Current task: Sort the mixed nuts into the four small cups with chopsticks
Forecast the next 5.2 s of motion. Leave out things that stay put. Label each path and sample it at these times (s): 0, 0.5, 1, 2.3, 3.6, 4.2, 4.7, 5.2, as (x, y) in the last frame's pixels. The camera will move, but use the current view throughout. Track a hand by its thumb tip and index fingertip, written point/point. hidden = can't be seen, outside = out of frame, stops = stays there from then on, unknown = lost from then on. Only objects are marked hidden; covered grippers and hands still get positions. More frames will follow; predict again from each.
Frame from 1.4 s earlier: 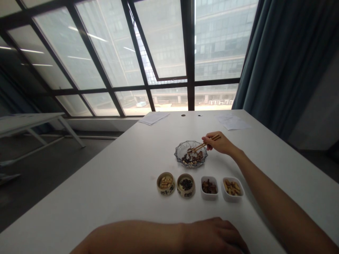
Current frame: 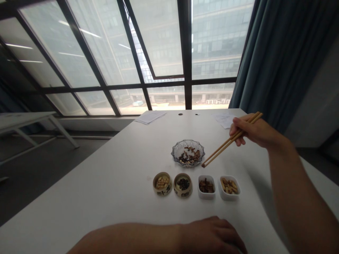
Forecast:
pair of wooden chopsticks: (232, 139) (226, 148) (215, 132) (202, 143) (208, 138) (205, 141) (204, 143) (213, 140)
right hand: (231, 119)/(231, 134) (222, 131)/(225, 143) (217, 117)/(215, 129) (198, 132)/(201, 143) (206, 124)/(206, 136) (200, 133)/(205, 142) (198, 137)/(206, 144) unknown

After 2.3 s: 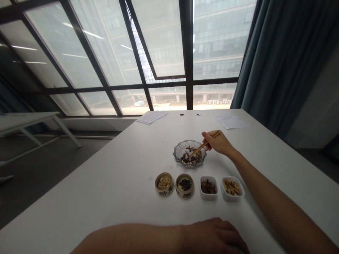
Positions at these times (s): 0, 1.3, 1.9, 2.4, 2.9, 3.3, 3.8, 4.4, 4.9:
pair of wooden chopsticks: (204, 144) (211, 139) (208, 142) (206, 144) (216, 141) (227, 139) (228, 153) (224, 138) (209, 144)
right hand: (200, 132)/(203, 144) (209, 125)/(209, 137) (202, 134)/(207, 142) (201, 137)/(208, 145) unknown

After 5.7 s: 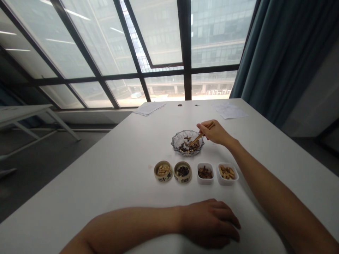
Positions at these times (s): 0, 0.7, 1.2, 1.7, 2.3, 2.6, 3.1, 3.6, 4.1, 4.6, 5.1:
pair of wooden chopsticks: (202, 134) (230, 131) (224, 135) (211, 126) (209, 130) (206, 131) (203, 133) (211, 129) (220, 124) (222, 137) (211, 125)
right hand: (196, 125)/(201, 135) (218, 117)/(224, 130) (214, 125)/(219, 135) (206, 115)/(210, 126) (201, 121)/(210, 131) (198, 122)/(208, 132) (197, 123)/(205, 134) unknown

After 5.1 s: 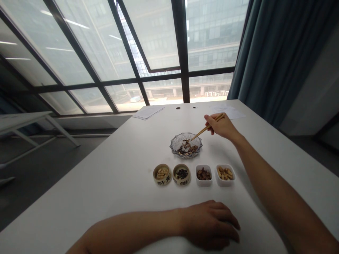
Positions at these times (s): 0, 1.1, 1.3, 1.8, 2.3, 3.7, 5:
pair of wooden chopsticks: (207, 128) (203, 130) (210, 125) (219, 141) (212, 126) hidden (216, 136)
right hand: (202, 115)/(206, 126) (200, 116)/(203, 128) (208, 107)/(210, 123) (210, 131)/(218, 139) (206, 113)/(210, 125) unknown

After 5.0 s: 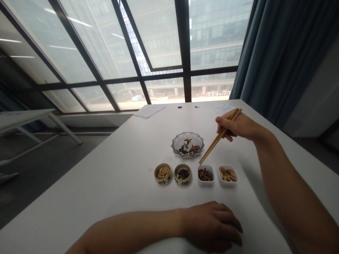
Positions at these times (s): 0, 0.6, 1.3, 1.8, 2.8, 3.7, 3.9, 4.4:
pair of wooden chopsticks: (220, 136) (205, 131) (200, 136) (200, 136) (200, 136) (201, 142) (201, 142) (204, 143)
right hand: (212, 119)/(218, 133) (200, 118)/(204, 130) (194, 129)/(201, 138) (194, 130)/(201, 138) (194, 127)/(199, 137) (197, 125)/(202, 137) (197, 124)/(202, 137) (197, 131)/(204, 141)

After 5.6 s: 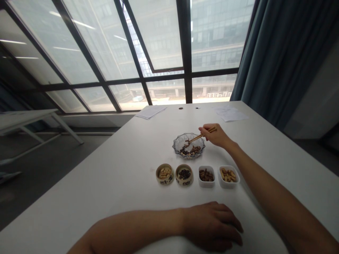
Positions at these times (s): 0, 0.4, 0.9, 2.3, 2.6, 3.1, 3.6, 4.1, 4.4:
right hand: (198, 129)/(205, 136) (198, 130)/(204, 137) (198, 129)/(205, 137) (199, 124)/(203, 135) (197, 129)/(203, 137) (197, 127)/(204, 136) (201, 122)/(203, 134) (200, 123)/(204, 133) (197, 128)/(203, 136)

